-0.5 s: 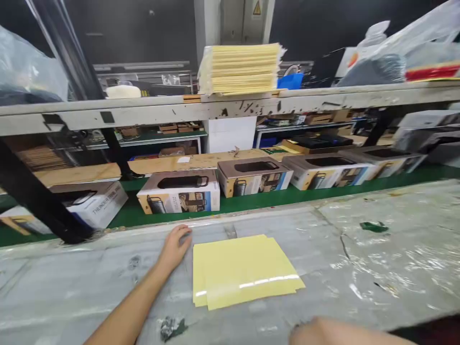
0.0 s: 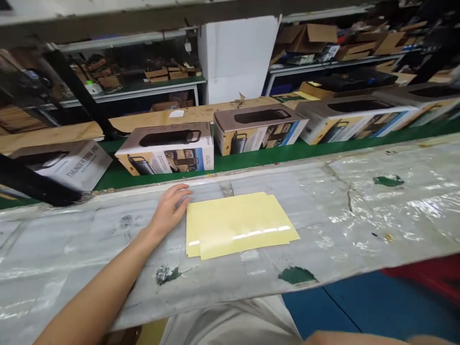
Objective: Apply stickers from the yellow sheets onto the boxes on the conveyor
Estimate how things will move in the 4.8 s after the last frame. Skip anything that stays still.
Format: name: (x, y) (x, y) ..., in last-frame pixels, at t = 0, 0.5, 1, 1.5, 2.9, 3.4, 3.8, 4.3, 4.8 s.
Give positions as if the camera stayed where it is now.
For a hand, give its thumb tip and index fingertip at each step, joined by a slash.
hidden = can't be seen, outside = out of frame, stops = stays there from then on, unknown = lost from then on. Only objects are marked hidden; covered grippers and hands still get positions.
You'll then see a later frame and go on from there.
printed speaker box: (167, 149) (167, 149) (167, 149) (167, 149) (167, 149) (144, 147) (138, 152) (134, 153) (131, 152)
clear round sticker: hidden hidden hidden hidden (218, 211) (241, 171) (185, 134) (179, 135) hidden
left hand: (189, 198)/(194, 194) (217, 219)/(214, 196) (220, 226)/(214, 199) (218, 226)/(213, 200) (221, 229)/(214, 199) (199, 148)/(190, 134) (181, 144)/(178, 136) (178, 144)/(171, 136) (175, 144)/(167, 134)

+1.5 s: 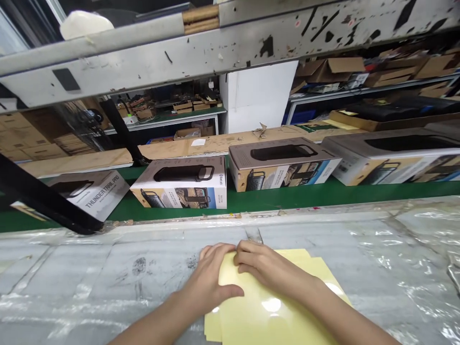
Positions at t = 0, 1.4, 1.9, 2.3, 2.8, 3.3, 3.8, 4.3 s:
printed speaker box: (181, 183) (181, 183) (166, 185) (160, 185) (156, 185) (153, 184) (150, 186) (147, 188)
clear round sticker: hidden (245, 274) (275, 226) (208, 172) (200, 168) hidden hidden hidden
left hand: (243, 294)/(237, 252) (248, 300)/(238, 252) (222, 187)/(213, 171) (202, 178)/(199, 169) (199, 179)/(192, 169) (196, 178)/(189, 167) (193, 179)/(196, 173) (202, 183)/(191, 195)
right hand: (240, 264)/(240, 274) (242, 264)/(251, 280) (270, 214)/(272, 214) (204, 167)/(210, 163) (195, 167)/(199, 164) (193, 164)/(194, 167) (193, 177)/(194, 180) (276, 296)/(268, 301)

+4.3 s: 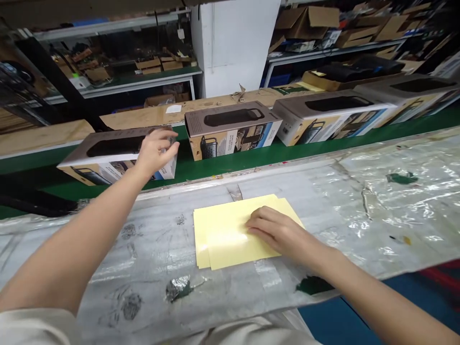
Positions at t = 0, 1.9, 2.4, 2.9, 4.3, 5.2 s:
printed speaker box: (119, 157) hidden (96, 159) stops

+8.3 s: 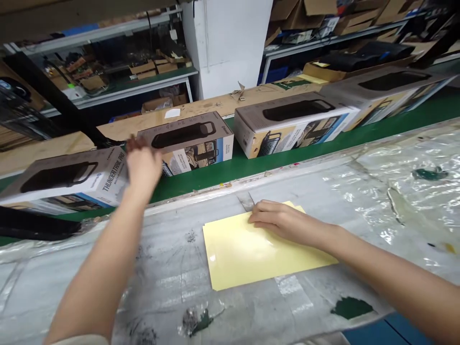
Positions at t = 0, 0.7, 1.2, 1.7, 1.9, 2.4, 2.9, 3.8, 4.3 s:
printed speaker box: (185, 144) (173, 147) (173, 147) (173, 147) (173, 147) (177, 153) (183, 160) (169, 161) (155, 159)
clear round sticker: hidden hidden hidden (260, 219) (290, 200) (220, 160) (159, 130) hidden hidden
left hand: (167, 155)/(160, 150) (245, 239)/(236, 212) (245, 238)/(236, 211) (246, 241)/(241, 213) (249, 250)/(244, 212) (159, 126)/(162, 130) (153, 137)/(159, 136) (155, 137)/(157, 134) (196, 157)/(195, 147)
right hand: (253, 220)/(248, 226) (246, 215)/(248, 228) (249, 220)/(244, 226) (261, 219)/(266, 225) (288, 192)/(295, 199) (214, 153)/(213, 152) (160, 131)/(155, 126) (159, 147)/(158, 135) (295, 245)/(284, 239)

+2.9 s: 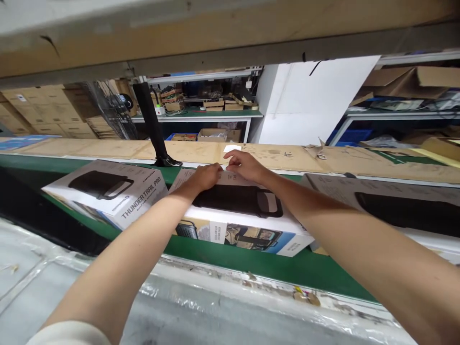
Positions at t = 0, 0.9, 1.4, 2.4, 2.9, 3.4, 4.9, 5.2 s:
printed speaker box: (241, 211) (226, 207) (227, 218) (220, 222) (220, 222) (201, 215) (176, 208) (183, 217)
left hand: (216, 172)/(221, 171) (220, 174)/(220, 169) (284, 236)/(279, 215) outside outside (269, 203)/(254, 188) (234, 200)/(236, 194) (240, 204)/(237, 210)
right hand: (227, 169)/(224, 161) (224, 190)/(225, 173) unknown

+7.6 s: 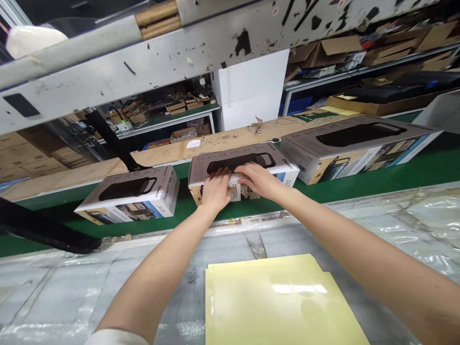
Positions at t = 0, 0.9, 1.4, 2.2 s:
left hand: (232, 187)/(231, 174) (228, 187)/(233, 171) (271, 319)/(267, 294) (245, 270)/(242, 258)
right hand: (239, 178)/(233, 172) (274, 248)/(272, 254) (273, 274)/(279, 290) (262, 234)/(272, 237)

